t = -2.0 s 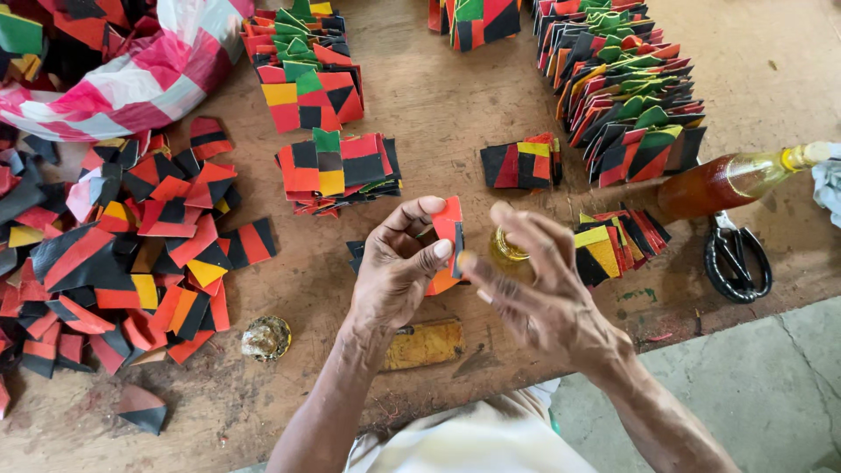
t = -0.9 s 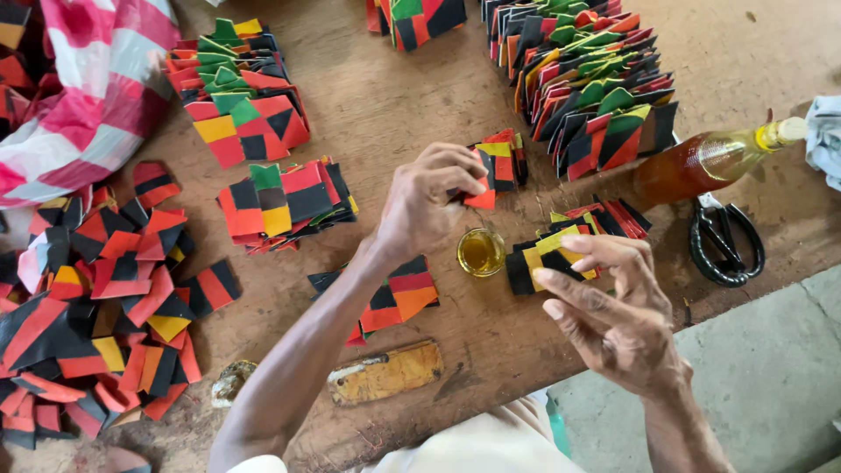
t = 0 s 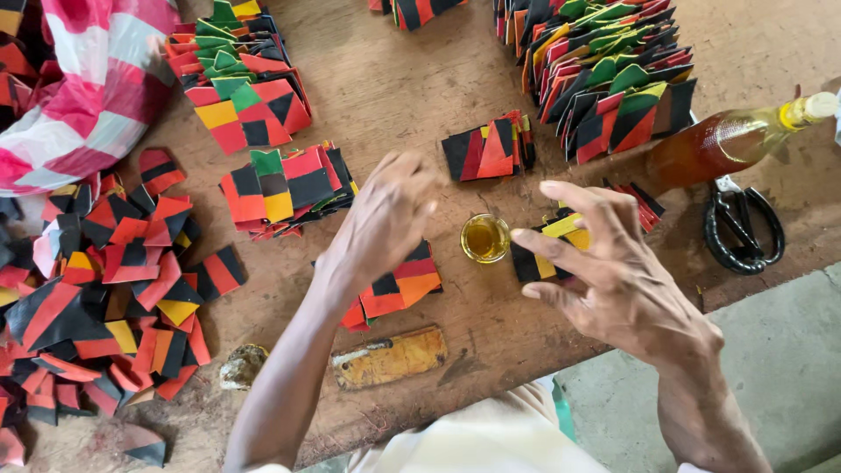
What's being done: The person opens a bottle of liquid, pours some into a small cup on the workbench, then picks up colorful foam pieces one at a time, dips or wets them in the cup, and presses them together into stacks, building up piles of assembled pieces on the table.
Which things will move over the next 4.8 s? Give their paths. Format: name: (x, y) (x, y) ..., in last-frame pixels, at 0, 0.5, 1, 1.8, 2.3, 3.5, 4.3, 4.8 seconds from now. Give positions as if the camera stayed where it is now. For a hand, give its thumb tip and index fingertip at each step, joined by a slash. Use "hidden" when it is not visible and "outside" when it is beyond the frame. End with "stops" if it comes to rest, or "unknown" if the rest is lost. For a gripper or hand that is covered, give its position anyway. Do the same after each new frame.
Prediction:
orange, red, black and green patchwork piece: (402, 281) (420, 269) (385, 246) (421, 241) (416, 228) (466, 170) (486, 157) (467, 150)
left hand: (426, 206)/(437, 188) (411, 279)/(420, 235) (380, 248)/(348, 215) (408, 251)/(406, 216) (405, 236)/(399, 199) (446, 185)/(461, 174) (452, 183)/(474, 174) (394, 238)/(408, 203)
right hand: (530, 295)/(518, 239) (497, 276)/(493, 235) (527, 269)/(524, 226) (462, 306)/(448, 243) (466, 274)/(443, 251) (546, 305)/(540, 275) (558, 287)/(562, 236) (491, 289)/(486, 234)

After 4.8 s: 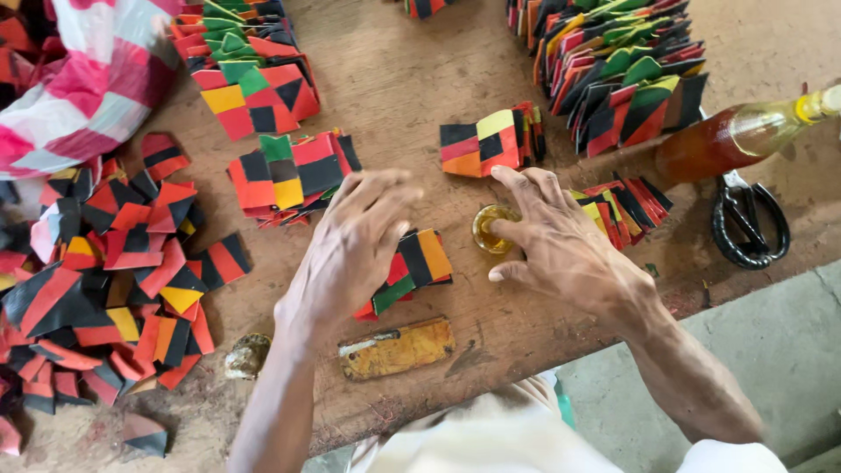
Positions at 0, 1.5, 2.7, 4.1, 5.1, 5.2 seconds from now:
small red and black piece: hidden (380, 264) (445, 257) (497, 137) stops
ochre, black, red and green patchwork piece: (413, 268) (413, 268) (413, 268) (413, 268) (388, 243) (387, 238)
left hand: (400, 230)/(416, 194) (387, 270)/(376, 237) (438, 262)/(435, 213) (428, 207)/(437, 186) (403, 247)/(378, 213) (397, 246)/(357, 188)
right hand: (496, 283)/(491, 228) (496, 280)/(516, 181) (479, 246)/(475, 177) (523, 295)/(507, 235) (524, 284)/(519, 247) (536, 259)/(542, 219)

